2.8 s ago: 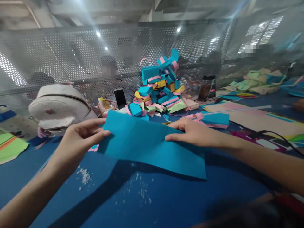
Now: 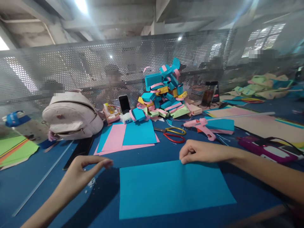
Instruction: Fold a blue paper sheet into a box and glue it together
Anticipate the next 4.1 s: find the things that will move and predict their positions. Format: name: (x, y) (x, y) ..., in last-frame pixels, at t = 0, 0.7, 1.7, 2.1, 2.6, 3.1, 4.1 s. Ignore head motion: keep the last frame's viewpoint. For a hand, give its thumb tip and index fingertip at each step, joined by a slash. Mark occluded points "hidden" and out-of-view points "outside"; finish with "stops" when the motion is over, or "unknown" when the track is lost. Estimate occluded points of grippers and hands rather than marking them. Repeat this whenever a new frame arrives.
blue paper sheet: (173, 187) (159, 199) (146, 191) (135, 193) (131, 162) (136, 164) (140, 168)
left hand: (113, 161)/(115, 166) (147, 178)/(132, 183) (139, 169)/(135, 179) (118, 175)/(118, 178) (119, 153)/(113, 165) (128, 151)/(128, 145) (139, 160)/(128, 134)
right hand: (180, 163)/(189, 168) (164, 169)/(163, 171) (152, 164)/(154, 164) (173, 159)/(178, 161) (173, 148)/(166, 147) (160, 158)/(160, 161) (146, 150)/(150, 146)

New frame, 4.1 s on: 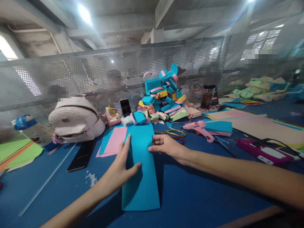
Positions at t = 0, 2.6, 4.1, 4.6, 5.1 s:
blue paper sheet: (141, 168) (138, 161) (134, 159) (135, 158) (138, 160)
left hand: (140, 160)/(129, 136) (148, 136)/(148, 140) (143, 139)/(143, 139) (144, 137)/(144, 141) (146, 136)/(146, 142)
right hand: (146, 151)/(150, 147) (140, 143)/(141, 146) (132, 153)/(135, 154) (136, 150)/(136, 151) (138, 151)/(139, 152)

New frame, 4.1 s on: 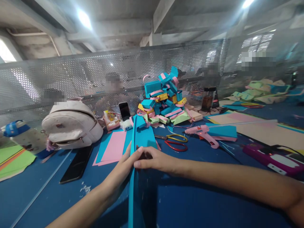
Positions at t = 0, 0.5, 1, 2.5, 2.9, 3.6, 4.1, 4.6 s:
blue paper sheet: (134, 172) (136, 170) (138, 174) (154, 187) (153, 185) (143, 173) (144, 167) (145, 162)
left hand: (144, 149)/(143, 146) (145, 146)/(145, 149) (148, 146)/(147, 151) (136, 164)/(136, 156) (138, 166)/(134, 152) (132, 146)/(143, 137) (121, 214)/(145, 185) (129, 185)/(142, 176)
right hand: (132, 166)/(135, 166) (136, 162)/(136, 162) (139, 164)/(139, 164) (166, 162)/(177, 166) (172, 160)/(180, 165) (172, 182)/(160, 179) (181, 197)/(159, 176) (170, 194)/(167, 187)

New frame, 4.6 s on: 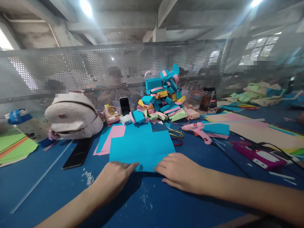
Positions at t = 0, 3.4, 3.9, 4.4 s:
blue paper sheet: (142, 152) hidden (143, 157) (143, 158)

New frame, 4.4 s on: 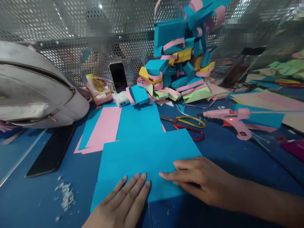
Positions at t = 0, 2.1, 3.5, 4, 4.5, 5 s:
blue paper sheet: (147, 166) (153, 173) (152, 173) (150, 176) (156, 173) (156, 176)
right hand: (176, 181)/(160, 175) (178, 185)/(164, 181) (176, 187)/(161, 184) (181, 180)/(167, 184) (185, 177)/(172, 184) (184, 178)/(170, 176)

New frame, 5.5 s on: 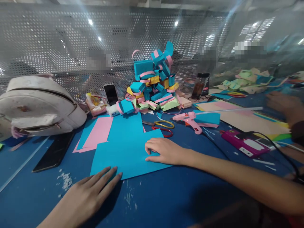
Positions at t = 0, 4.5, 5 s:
blue paper sheet: (130, 155) (134, 162) (136, 161)
right hand: (146, 161)/(150, 155) (174, 173)/(160, 164) (196, 157)/(183, 150)

